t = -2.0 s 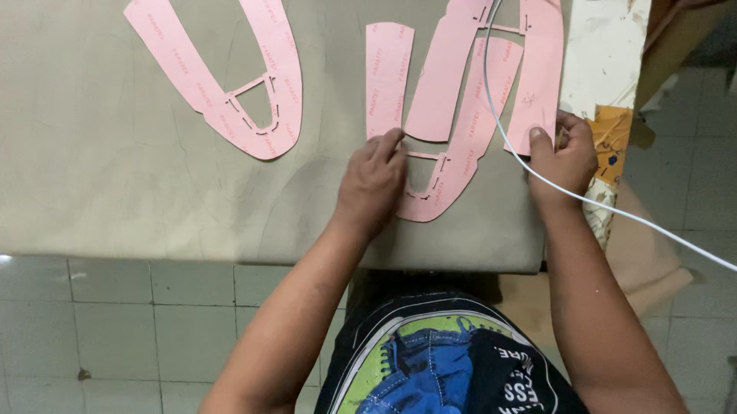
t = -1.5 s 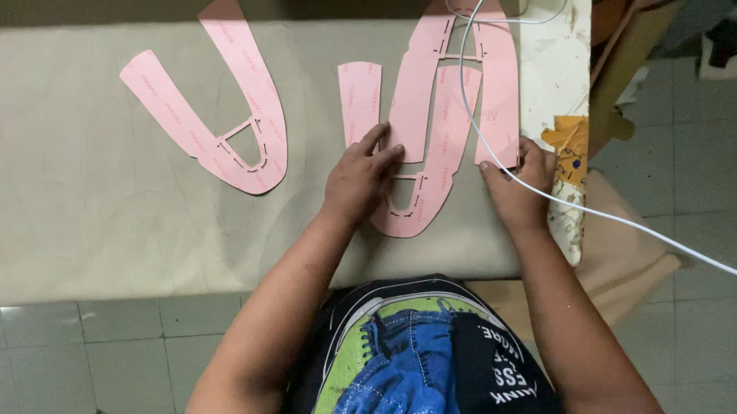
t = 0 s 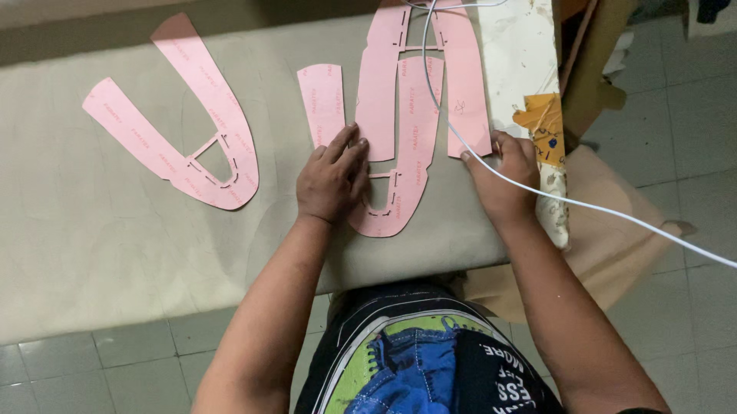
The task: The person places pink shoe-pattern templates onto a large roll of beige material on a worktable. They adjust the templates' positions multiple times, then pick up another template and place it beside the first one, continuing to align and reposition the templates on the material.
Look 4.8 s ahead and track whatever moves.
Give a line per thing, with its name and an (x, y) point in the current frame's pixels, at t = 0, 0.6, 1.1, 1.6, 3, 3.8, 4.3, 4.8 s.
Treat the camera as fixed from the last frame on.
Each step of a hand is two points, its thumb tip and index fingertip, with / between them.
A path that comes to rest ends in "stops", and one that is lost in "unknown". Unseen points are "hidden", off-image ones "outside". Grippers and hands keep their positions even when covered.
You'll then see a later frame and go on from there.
left hand: (363, 163)/(364, 143) (366, 162)/(367, 143) (366, 166)/(367, 138) (370, 166)/(368, 130) (358, 165)/(354, 131) (349, 163)/(299, 113) (350, 165)/(305, 115) (356, 167)/(336, 124)
right hand: (467, 157)/(495, 135) (432, 165)/(437, 140) (483, 146)/(490, 120) (496, 142)/(502, 121) (483, 135)/(486, 113) (478, 128)/(481, 111) (482, 125)/(487, 108) (490, 136)/(502, 120)

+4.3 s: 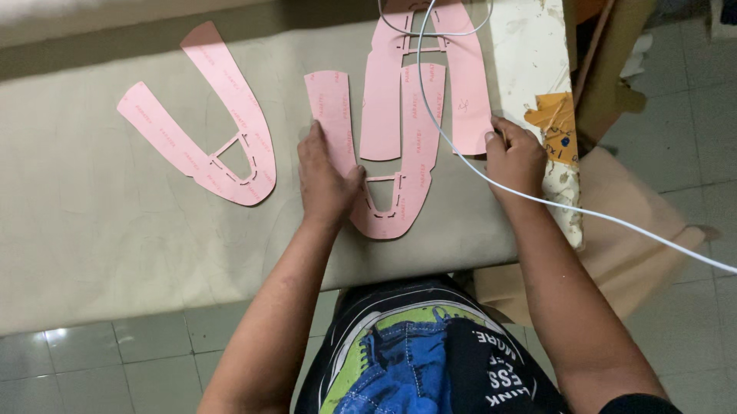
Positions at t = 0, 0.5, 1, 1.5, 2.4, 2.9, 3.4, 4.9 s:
pink U-shaped shoe template with red print: (419, 156) (424, 155) (424, 156) (427, 153) (436, 147) (438, 145) (440, 151) (436, 152)
left hand: (358, 170)/(316, 121) (364, 172)/(346, 130) (362, 171)/(325, 128) (353, 170)/(325, 125) (354, 186)/(332, 153) (380, 222)/(356, 178) (381, 164)/(362, 136) (381, 239)/(346, 176)
right hand: (489, 132)/(494, 116) (497, 144)/(509, 127) (488, 158)/(500, 142) (487, 153)/(497, 139) (496, 149)/(508, 132) (480, 172)/(491, 148) (501, 152)/(511, 135) (434, 230)/(445, 188)

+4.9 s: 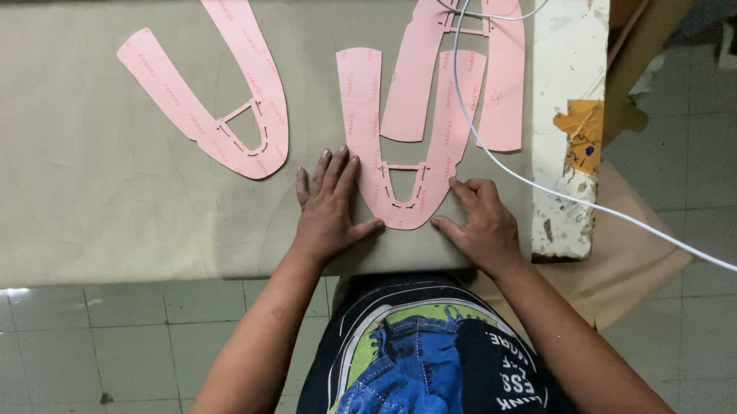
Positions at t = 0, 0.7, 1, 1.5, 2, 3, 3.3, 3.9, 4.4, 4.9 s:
pink U-shaped shoe template with red print: (448, 144) (458, 138) stops
left hand: (380, 227)/(352, 157) (392, 221)/(364, 160) (391, 222)/(363, 161) (385, 216)/(362, 164) (387, 215)/(368, 168) (384, 215)/(367, 172) (381, 213)/(367, 172) (379, 214)/(365, 173) (379, 206)/(370, 169) (380, 207)/(369, 168)
right hand: (435, 223)/(452, 182) (464, 188)/(475, 168) (461, 176)/(464, 172) (465, 173)/(469, 171) (466, 170)/(476, 158) stops

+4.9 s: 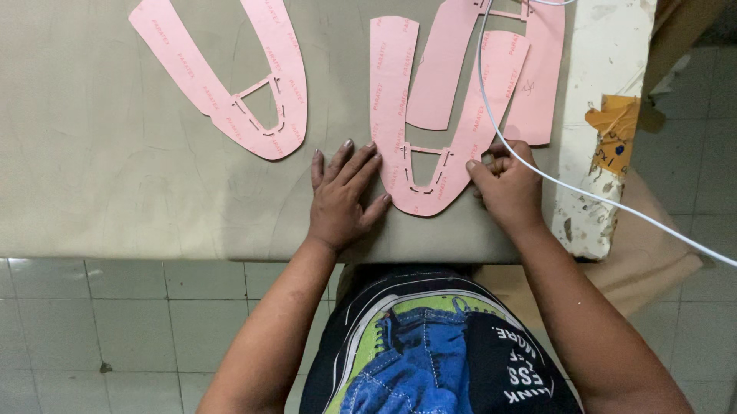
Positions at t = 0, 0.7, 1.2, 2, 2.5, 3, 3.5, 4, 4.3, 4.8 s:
left hand: (387, 197)/(377, 157) (388, 200)/(376, 155) (401, 211)/(376, 162) (403, 212)/(385, 166) (397, 207)/(383, 166) (400, 206)/(386, 165) (398, 203)/(386, 165) (394, 196)/(389, 165) (395, 197)/(387, 164) (380, 190)/(372, 155)
right hand: (472, 164)/(492, 153) (474, 164)/(489, 154) (480, 160)/(485, 162) (480, 162)/(486, 160) (476, 161)/(483, 160) (479, 161)/(489, 160) (482, 162)/(492, 160) (483, 161)/(493, 160) (480, 161)/(491, 160) (462, 151)/(471, 150)

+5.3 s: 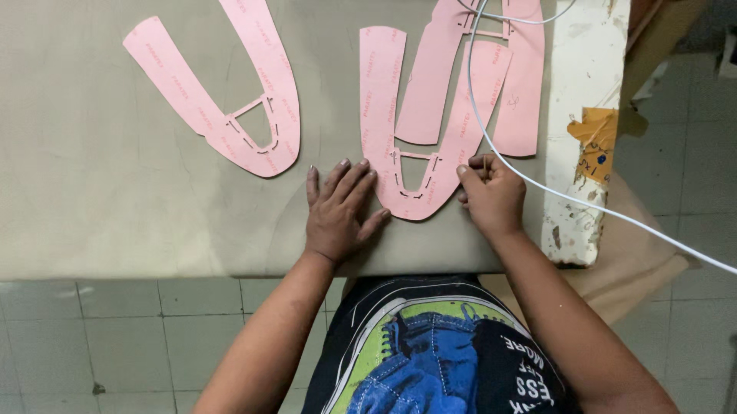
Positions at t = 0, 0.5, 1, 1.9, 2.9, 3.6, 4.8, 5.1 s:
left hand: (387, 211)/(371, 172) (395, 216)/(381, 181) (388, 217)/(376, 184) (382, 196)/(374, 177) (395, 161)/(393, 136) (394, 163)/(389, 135) (372, 199)/(370, 175) (372, 200)/(371, 176)
right hand: (462, 166)/(468, 165) (470, 173)/(479, 172) (467, 180)/(477, 181) (493, 171)/(513, 157) (519, 165)/(545, 151) (521, 164)/(537, 155) (497, 169)/(485, 163) (498, 168)/(485, 162)

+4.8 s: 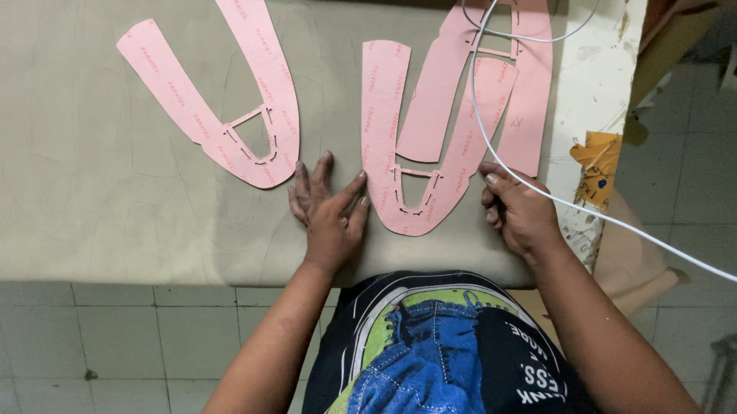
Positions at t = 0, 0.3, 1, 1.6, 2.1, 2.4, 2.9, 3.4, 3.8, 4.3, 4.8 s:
left hand: (367, 204)/(366, 181) (367, 205)/(367, 181) (370, 207)/(371, 182) (379, 214)/(365, 174) (379, 208)/(365, 171) (381, 213)/(359, 168) (404, 233)/(361, 183) (406, 231)/(368, 183) (399, 231)/(370, 189) stops
right hand: (493, 178)/(482, 171) (493, 177)/(482, 170) (495, 177)/(485, 169) (490, 178)/(481, 169) (489, 175)/(479, 166) (480, 173)/(478, 160) (503, 58)/(502, 40) (499, 46)/(500, 36) (500, 48)/(501, 39) (502, 51)/(503, 46) (504, 53)/(504, 51)

